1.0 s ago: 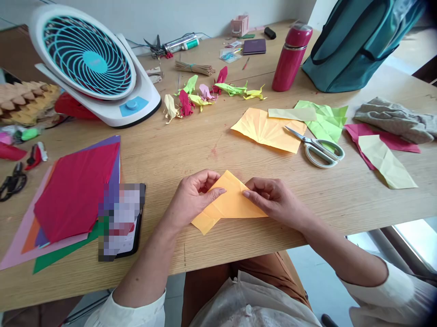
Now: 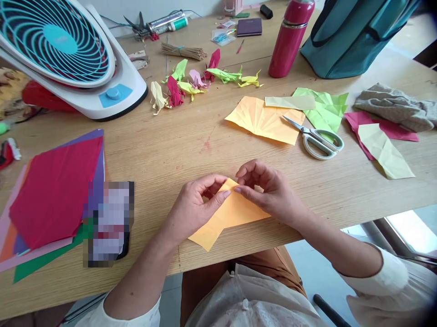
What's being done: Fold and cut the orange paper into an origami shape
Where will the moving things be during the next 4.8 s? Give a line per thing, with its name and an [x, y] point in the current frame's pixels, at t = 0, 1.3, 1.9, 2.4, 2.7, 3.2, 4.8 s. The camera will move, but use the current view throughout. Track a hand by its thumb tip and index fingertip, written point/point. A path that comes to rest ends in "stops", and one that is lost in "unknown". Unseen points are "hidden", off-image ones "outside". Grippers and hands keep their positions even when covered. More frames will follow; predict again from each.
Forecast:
orange folded paper: [227, 210] [222, 211] [223, 215] [221, 210] [226, 208] [213, 216] [218, 210]
left hand: [231, 192]/[232, 189] [226, 185]/[224, 191] [224, 185]/[223, 191] [224, 184]/[222, 186] [224, 196]/[230, 197] [215, 194]/[227, 201] [211, 194]/[216, 198]
right hand: [231, 190]/[239, 182] [231, 200]/[235, 198] [260, 225]/[246, 216] [244, 223]/[229, 211] [249, 218]/[228, 207] [239, 234]/[214, 212] [218, 267]/[193, 220]

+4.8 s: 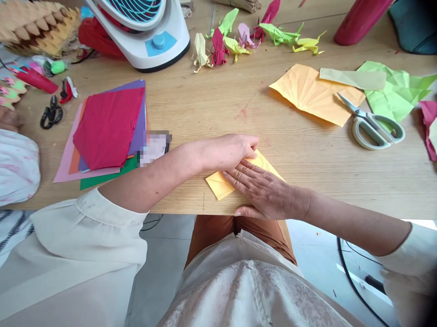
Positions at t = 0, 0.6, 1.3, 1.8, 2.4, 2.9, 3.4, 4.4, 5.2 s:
orange folded paper: [244, 172] [245, 172] [247, 172] [252, 174] [251, 173] [251, 174] [252, 173] [255, 173] [256, 183]
left hand: [240, 157]/[245, 160] [249, 160]/[245, 165] [245, 157]/[244, 166] [248, 157]/[248, 165] [245, 163]/[255, 158] [244, 162]/[255, 159] [242, 161]/[255, 159] [260, 175]/[260, 152] [257, 187]/[257, 154]
right hand: [235, 217]/[222, 174] [227, 215]/[214, 177] [221, 213]/[211, 180] [219, 226]/[211, 187] [210, 228]/[215, 191] [229, 221]/[237, 187] [274, 224]/[284, 194] [303, 219]/[297, 201] [282, 219]/[278, 201]

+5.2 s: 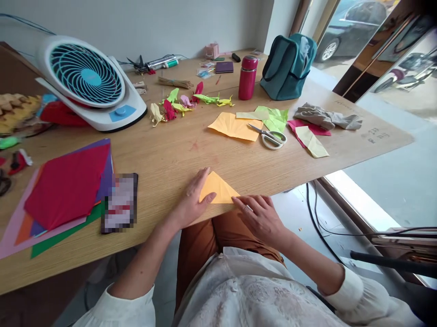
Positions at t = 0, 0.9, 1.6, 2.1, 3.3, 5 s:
orange folded paper: [213, 192] [214, 199] [214, 189] [216, 208] [217, 162] [190, 148]
left hand: [214, 194]/[209, 171] [187, 186]/[204, 183] [201, 196]/[200, 200] [214, 201]/[213, 197] [199, 159]/[200, 157] [199, 151]/[198, 143]
right hand: [241, 213]/[233, 200] [238, 199]/[239, 202] [227, 222]/[228, 227] [237, 202]/[235, 202] [236, 166]/[240, 183] [272, 144]/[273, 143]

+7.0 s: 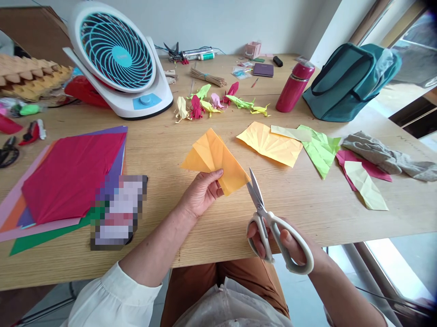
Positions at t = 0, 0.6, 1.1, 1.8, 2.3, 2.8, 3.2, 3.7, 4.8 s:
orange folded paper: [214, 162] [213, 168] [215, 172] [223, 172] [235, 214] [225, 206] [230, 213] stops
white-handled scissors: [272, 227] [271, 229] [265, 234] [277, 251] [300, 313] outside outside outside outside
left hand: [226, 171]/[224, 157] [226, 173]/[224, 158] [236, 183]/[233, 175] [241, 187]/[237, 182] [249, 250]/[233, 268] [256, 216]/[244, 192] [261, 229]/[253, 200] [262, 231]/[253, 202] [257, 229]/[249, 201]
right hand: [283, 235]/[251, 240] [283, 228]/[247, 243] [276, 235]/[239, 242] [287, 250]/[248, 260] [300, 297]/[267, 312] [303, 300]/[272, 322] [306, 307]/outside [305, 309]/outside [300, 301]/[276, 323]

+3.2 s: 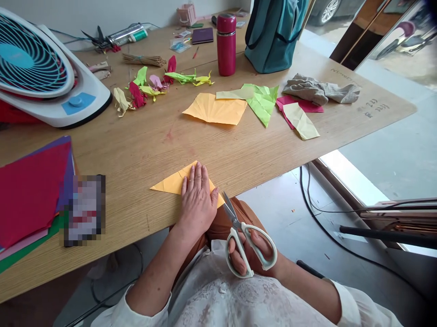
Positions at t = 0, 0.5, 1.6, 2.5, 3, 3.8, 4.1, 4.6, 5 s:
orange folded paper: [188, 183] [187, 183] [187, 182] [190, 185] [192, 189] [196, 194] [198, 197] stops
left hand: [215, 186]/[206, 165] [216, 188]/[206, 167] [212, 188]/[202, 168] [214, 195]/[207, 172] [215, 199]/[209, 175] [218, 205]/[213, 180] [225, 209]/[214, 182] stops
right hand: [251, 227]/[232, 253] [250, 229]/[233, 250] [243, 224]/[229, 245] [242, 226]/[227, 246] [240, 226]/[227, 246] [240, 226]/[226, 246] [243, 230]/[229, 251] [242, 230]/[226, 249] [242, 226]/[226, 246]

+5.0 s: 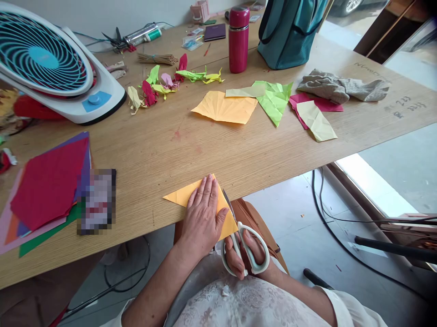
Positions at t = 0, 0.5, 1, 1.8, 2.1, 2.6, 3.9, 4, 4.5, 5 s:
orange folded paper: [202, 198] [203, 199] [205, 202] [210, 205] [209, 206] [210, 207] [213, 212] stops
white-handled scissors: [240, 237] [239, 236] [240, 237] [241, 238] [240, 239] [240, 236] [242, 234] [243, 233] [242, 229] [242, 226]
left hand: [227, 208]/[217, 180] [228, 211]/[218, 182] [230, 215]/[221, 184] [223, 210]/[214, 181] [225, 214]/[216, 184] [228, 220]/[217, 185] [230, 225]/[220, 189] [230, 226]/[220, 189] [228, 222]/[221, 189] [226, 222]/[221, 190]
right hand: [245, 229]/[228, 248] [243, 229]/[227, 247] [242, 230]/[233, 258] [241, 225]/[237, 268] [245, 227]/[229, 267] [240, 226]/[235, 269] [243, 224]/[238, 263] [242, 224]/[239, 263] [240, 222]/[234, 254] [241, 219]/[233, 252]

